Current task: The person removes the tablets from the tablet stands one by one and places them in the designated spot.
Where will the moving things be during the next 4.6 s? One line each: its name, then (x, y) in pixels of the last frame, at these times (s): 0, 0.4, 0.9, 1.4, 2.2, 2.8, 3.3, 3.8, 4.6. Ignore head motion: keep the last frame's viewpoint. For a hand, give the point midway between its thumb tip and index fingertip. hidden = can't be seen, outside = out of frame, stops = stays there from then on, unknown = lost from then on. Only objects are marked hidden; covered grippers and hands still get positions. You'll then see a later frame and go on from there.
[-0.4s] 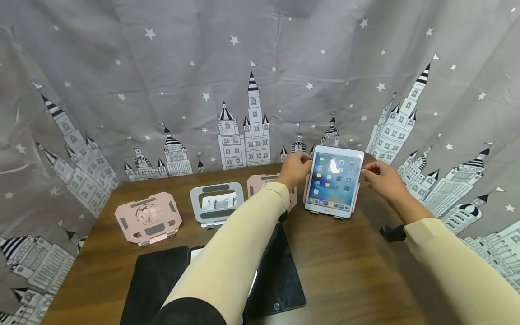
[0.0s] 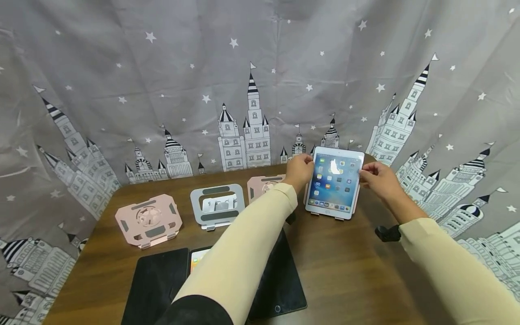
white tablet with blue screen: (334, 182) (334, 182) (331, 184) (327, 197) (324, 224) (324, 243) (324, 253) (324, 258) (324, 259)
left hand: (314, 161) (313, 163) (309, 163) (302, 178) (295, 205) (293, 224) (290, 238) (288, 244) (289, 244)
right hand: (363, 171) (363, 171) (360, 171) (354, 179) (344, 201) (340, 218) (338, 228) (338, 233) (338, 234)

